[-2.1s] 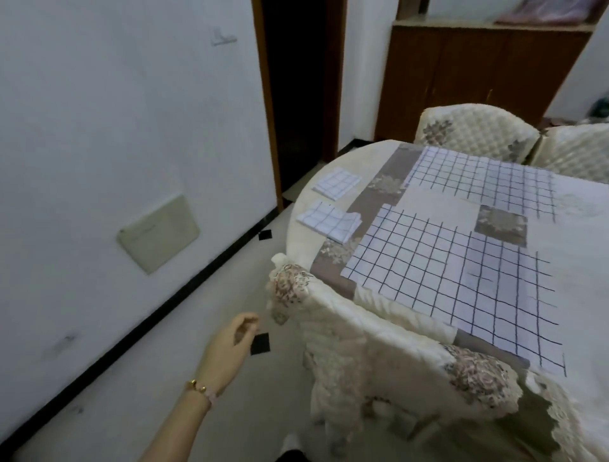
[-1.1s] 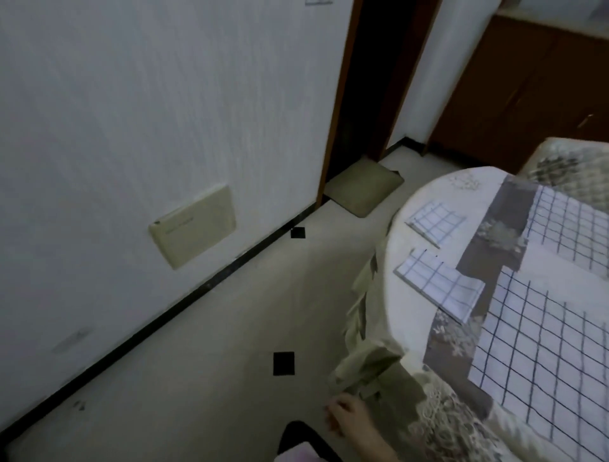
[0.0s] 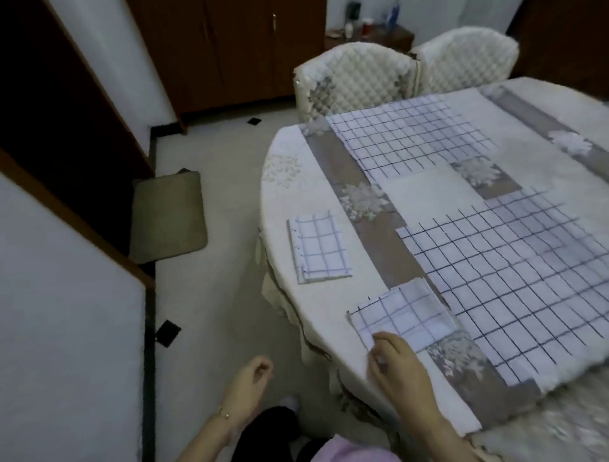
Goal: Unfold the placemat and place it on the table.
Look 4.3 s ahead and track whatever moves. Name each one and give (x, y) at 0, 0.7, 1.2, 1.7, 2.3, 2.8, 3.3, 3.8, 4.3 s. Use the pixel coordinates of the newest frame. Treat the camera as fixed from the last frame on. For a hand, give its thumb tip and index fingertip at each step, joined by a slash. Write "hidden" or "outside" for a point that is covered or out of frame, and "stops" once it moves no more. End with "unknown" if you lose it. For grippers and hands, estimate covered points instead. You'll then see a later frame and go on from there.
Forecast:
white grid-pattern placemat: (402, 317) (438, 316) (438, 368) (397, 329) (394, 327) (381, 350) (358, 345) (399, 326) (410, 331)
left hand: (269, 369)/(275, 375) (339, 337)/(348, 316) (411, 341)/(418, 339) (422, 323)/(394, 329) (337, 278)/(333, 274) (381, 319)/(379, 300) (412, 331)/(396, 344) (357, 275)/(348, 282) (348, 285)/(337, 280)
right hand: (370, 366)/(371, 361) (483, 317)/(481, 318) (541, 337)/(534, 341) (395, 337)/(409, 317) (470, 369)/(464, 365) (416, 366)/(403, 362) (395, 359)/(386, 360) (470, 373)/(469, 375) (512, 369)/(515, 380)

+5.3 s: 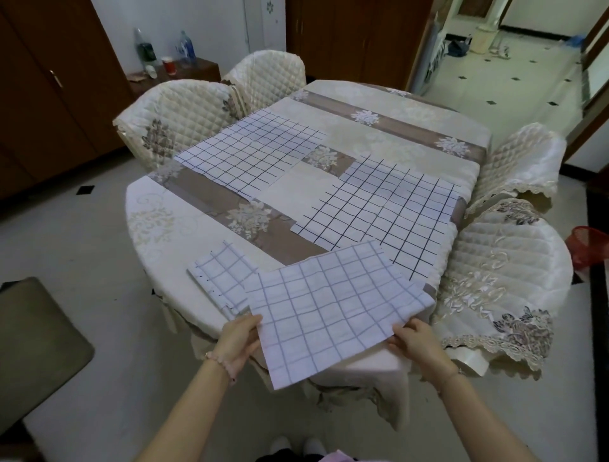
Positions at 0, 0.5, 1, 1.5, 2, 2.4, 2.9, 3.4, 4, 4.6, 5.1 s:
white grid-pattern placemat: (331, 310) (337, 309) (331, 330) (301, 255) (298, 295) (297, 293) (307, 302) (477, 335) outside outside outside
left hand: (262, 317)/(269, 312) (322, 298)/(314, 305) (340, 305)/(315, 313) (199, 269)/(181, 268) (195, 348)/(183, 342) (197, 316)/(198, 315) (191, 285)/(196, 288) (343, 248)/(341, 259) outside outside outside
right hand: (391, 327)/(391, 329) (356, 288)/(354, 278) (346, 280)/(338, 286) (401, 285)/(403, 289) (396, 347)/(394, 338) (398, 305)/(399, 317) (423, 287)/(420, 301) outside outside outside outside

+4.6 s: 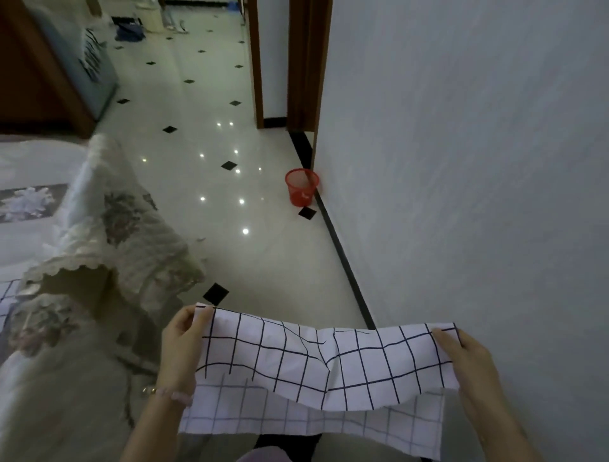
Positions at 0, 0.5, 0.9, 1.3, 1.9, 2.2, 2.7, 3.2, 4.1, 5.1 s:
white grid-pattern placemat: (324, 376) (241, 189) (129, 114) outside outside outside outside outside (4, 203) (4, 203)
left hand: (213, 306)/(220, 309) (143, 156)/(150, 160) (1, 85)/(12, 86) outside outside outside outside outside (9, 222)/outside outside
right hand: (436, 329)/(430, 329) (298, 141)/(293, 142) (162, 71)/(159, 73) outside outside (31, 150)/(35, 157) (52, 151)/(52, 151) (60, 147)/(56, 145) outside (37, 168)/(23, 182)

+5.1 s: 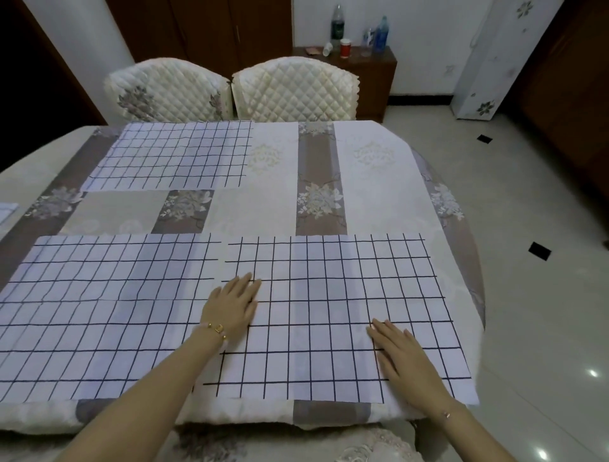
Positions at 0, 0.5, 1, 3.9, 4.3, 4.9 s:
right hand: (379, 350)/(367, 325) (386, 356)/(379, 334) unknown

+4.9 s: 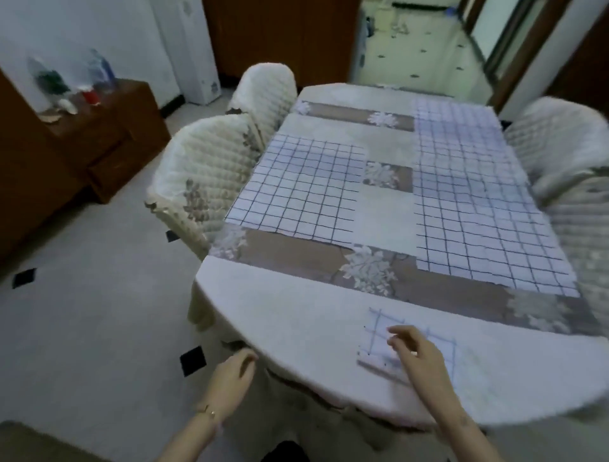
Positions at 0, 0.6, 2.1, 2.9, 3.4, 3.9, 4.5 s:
white grid-pattern placemat: (404, 350) (404, 350) (398, 307) (348, 337) (374, 349) (378, 346) (380, 325)

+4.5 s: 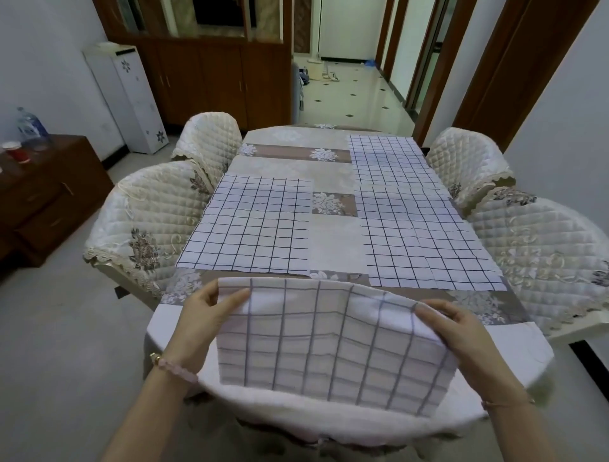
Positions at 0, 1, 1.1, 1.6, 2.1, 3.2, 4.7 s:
white grid-pattern placemat: (333, 343) (337, 328) (341, 324) (305, 320) (244, 338) outside (162, 125)
left hand: (254, 290)/(252, 281) (268, 330)/(271, 323) (274, 325)/(275, 332) (297, 299)/(302, 295) (112, 357)/(118, 359) outside (154, 91)/(159, 94)
right hand: (412, 310)/(411, 308) (388, 257)/(380, 266) (390, 257)/(383, 264) (286, 319)/(290, 299) (327, 291)/(324, 295) outside (196, 109)/(194, 112)

